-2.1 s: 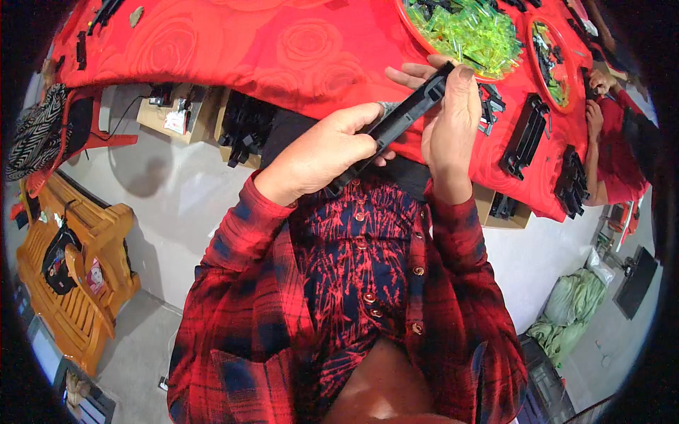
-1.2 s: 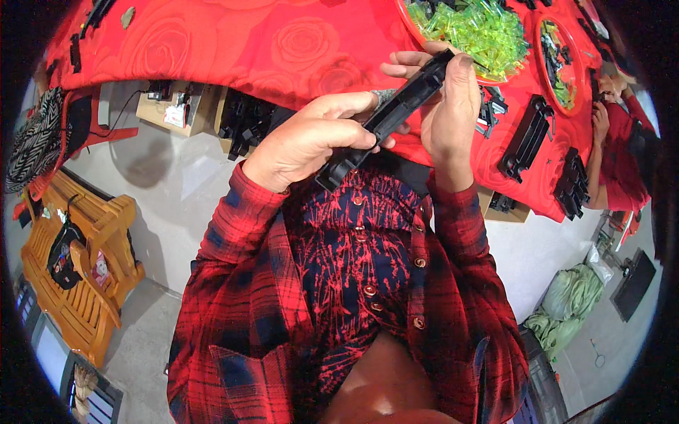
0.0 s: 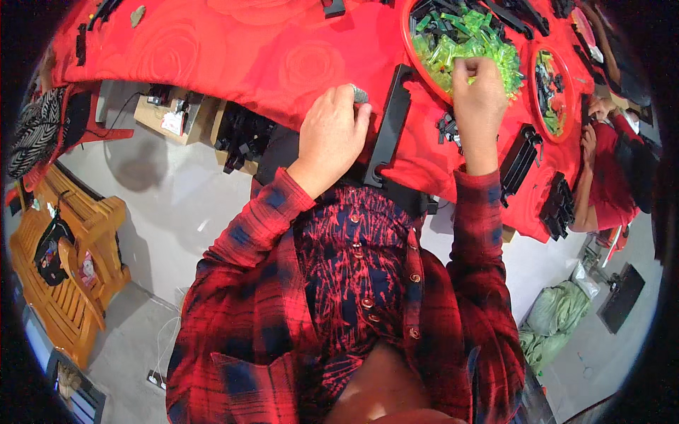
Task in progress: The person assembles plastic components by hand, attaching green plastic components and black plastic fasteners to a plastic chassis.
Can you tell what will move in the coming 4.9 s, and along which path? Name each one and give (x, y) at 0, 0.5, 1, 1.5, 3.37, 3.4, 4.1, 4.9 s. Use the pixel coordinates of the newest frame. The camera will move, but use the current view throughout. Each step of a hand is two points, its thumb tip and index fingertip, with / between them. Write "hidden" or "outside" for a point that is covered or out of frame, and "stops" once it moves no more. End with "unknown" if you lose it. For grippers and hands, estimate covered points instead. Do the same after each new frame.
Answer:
long black plastic chassis: (389, 125) (372, 120) (354, 116) (360, 114) stops
small translucent green plastic piece: hidden (437, 89) (382, 98) (383, 106) stops
left hand: (368, 112)/(355, 101) (375, 131)/(362, 101) (349, 121)/(344, 111) (358, 113)/(340, 102) (363, 111)/(345, 100) stops
right hand: (457, 63)/(471, 63) (448, 86)/(446, 81) (392, 89)/(392, 83) (389, 104)/(391, 98) stops

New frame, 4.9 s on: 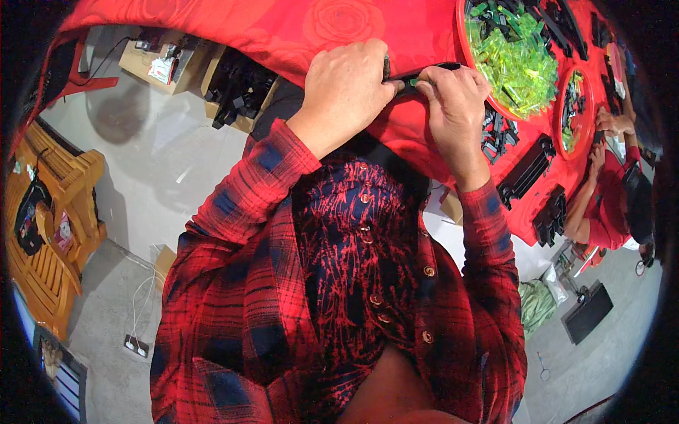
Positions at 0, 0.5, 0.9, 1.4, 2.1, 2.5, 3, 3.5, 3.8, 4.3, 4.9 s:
long black plastic chassis: (390, 83) (391, 84) (383, 92) (383, 101) (370, 50) (392, 78) (385, 88) stops
small translucent green plastic piece: (412, 83) (423, 81) (414, 62) (418, 85) (464, 109) (471, 99) (419, 77) (418, 79) (426, 79) (441, 80) (458, 81)
left hand: (397, 84)/(374, 65) (396, 85)/(374, 67) (344, 129)/(329, 126) (357, 96)/(373, 113) (378, 44)/(355, 38) (426, 72)/(420, 62) (378, 104)/(375, 78) (378, 105)/(374, 80) stops
right hand: (420, 84)/(423, 77) (428, 85)/(433, 80) (408, 65)/(423, 60) (409, 85)/(427, 85) (473, 113)/(476, 110) (485, 105)/(486, 101) (425, 79)/(429, 71) (422, 77)/(427, 71) (424, 78)/(428, 70) (421, 76)/(426, 71) (462, 85)/(467, 76)

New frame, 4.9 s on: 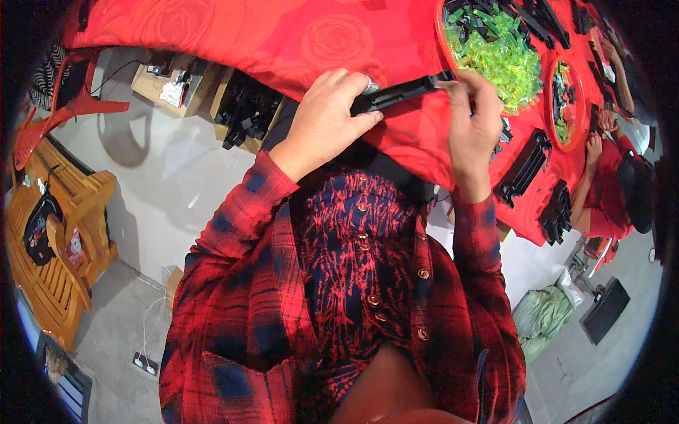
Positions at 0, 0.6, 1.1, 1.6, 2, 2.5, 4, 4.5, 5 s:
long black plastic chassis: (382, 99) (389, 98) (406, 118) (395, 130) (389, 124) (383, 128) (377, 124) (361, 121) (321, 123)
small translucent green plastic piece: (443, 84) hidden hidden (428, 97) stops
left hand: (374, 116)/(365, 92) (383, 127)/(377, 91) (394, 150)/(397, 110) (380, 119)/(402, 130) (379, 121)/(397, 116) (373, 124)/(389, 120) (364, 122)/(373, 117) (345, 119)/(355, 114) (307, 125)/(319, 123)
right hand: (449, 88)/(452, 79) (435, 96)/(440, 96) (463, 92)/(460, 84) (446, 106)/(464, 87) (387, 155)/(407, 112) (383, 156)/(399, 120) (375, 151)/(391, 121) (359, 151)/(372, 119) (347, 145)/(350, 110)

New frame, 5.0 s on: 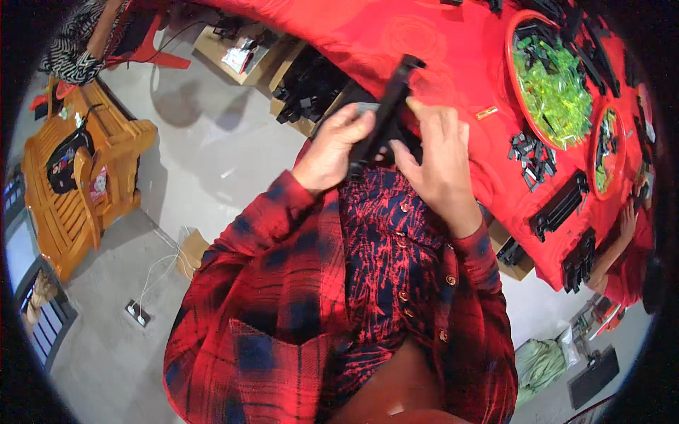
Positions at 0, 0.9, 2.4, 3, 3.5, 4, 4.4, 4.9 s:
cardboard box of black chassis: (310, 87) (310, 87) (314, 89) (315, 85) (309, 85) (309, 86) (292, 107) (294, 105)
left hand: (371, 112)/(382, 114) (337, 73)/(336, 65) (278, 96)/(272, 92) (289, 86)/(283, 82) (281, 96)/(279, 84) (276, 92)/(279, 87) (250, 121)/(253, 113) (251, 124)/(243, 122)
right hand: (406, 140)/(416, 106) (474, 125)/(474, 114) (475, 130)/(473, 119) stops

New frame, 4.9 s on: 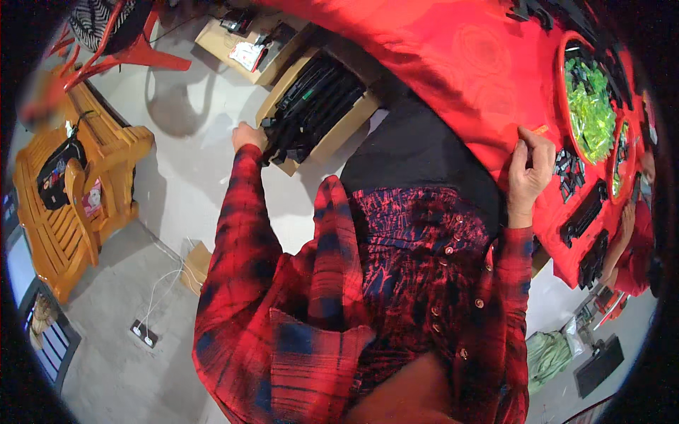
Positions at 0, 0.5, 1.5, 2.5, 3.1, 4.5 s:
long black plastic chassis: hidden hidden hidden outside (570, 134) (530, 102)
left hand: (256, 129)/(247, 128) (410, 99)/(415, 83) unknown
right hand: (524, 141)/(523, 130) (508, 147)/(511, 135) (504, 147)/(507, 135) (519, 131)/(522, 122) (593, 163)/(583, 139) (535, 138)/(540, 123)

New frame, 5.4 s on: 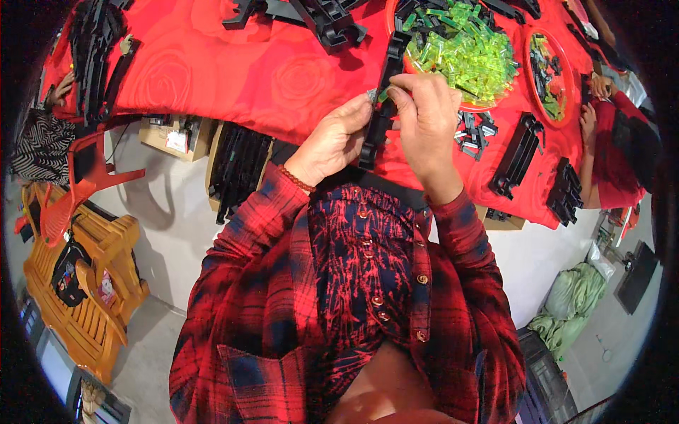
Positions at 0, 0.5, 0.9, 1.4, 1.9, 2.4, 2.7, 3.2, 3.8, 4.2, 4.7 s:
long black plastic chassis: (383, 101) (385, 102) (387, 103) (380, 102) (385, 100) (383, 100) (385, 102) (386, 107) (381, 103) (387, 112) (391, 113)
left hand: (368, 102)/(385, 94) (372, 104)/(388, 98) (374, 108)/(390, 101) (367, 102)/(385, 90) (371, 101)/(386, 88) (371, 104)/(384, 89) (374, 101)/(387, 89) (372, 102)/(389, 91) (365, 97)/(388, 100) (370, 103)/(392, 105) (373, 104)/(389, 109)
right hand: (391, 95)/(395, 80) (391, 97)/(393, 89) (393, 104)/(392, 92) (395, 98)/(413, 87) (384, 100)/(400, 85) (381, 102)/(396, 86) (379, 105)/(395, 89) (384, 108)/(386, 92) (387, 105)/(383, 90) (382, 107)/(387, 101) (389, 108)/(394, 105)

